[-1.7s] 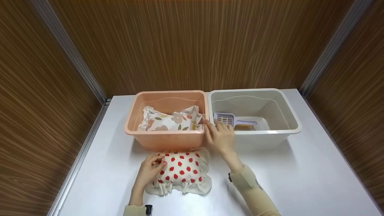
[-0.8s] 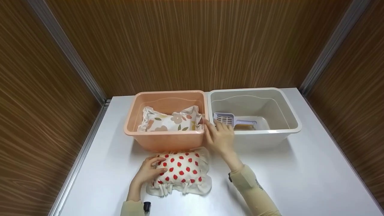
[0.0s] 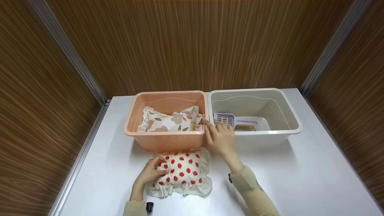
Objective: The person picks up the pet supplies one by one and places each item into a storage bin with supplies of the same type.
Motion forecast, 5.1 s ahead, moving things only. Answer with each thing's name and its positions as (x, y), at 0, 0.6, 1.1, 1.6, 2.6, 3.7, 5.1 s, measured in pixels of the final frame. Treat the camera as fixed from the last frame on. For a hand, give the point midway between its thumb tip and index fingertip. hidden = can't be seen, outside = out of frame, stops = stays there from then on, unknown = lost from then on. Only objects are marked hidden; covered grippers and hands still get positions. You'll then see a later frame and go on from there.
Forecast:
strawberry-print ruffled pillow: (180, 170) (180, 171) (181, 171) (181, 170) (181, 171) (177, 170) (166, 163)
left hand: (172, 165) (171, 167) (172, 167) (174, 165) (173, 164) (170, 164) (153, 159)

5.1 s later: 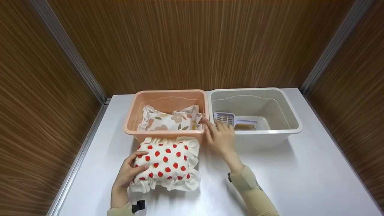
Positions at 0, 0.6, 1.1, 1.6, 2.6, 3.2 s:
strawberry-print ruffled pillow: (166, 162) (162, 158) (162, 158) (159, 157) (155, 155) (155, 140)
left hand: (152, 158) (149, 153) (147, 153) (144, 152) (136, 151) (137, 138)

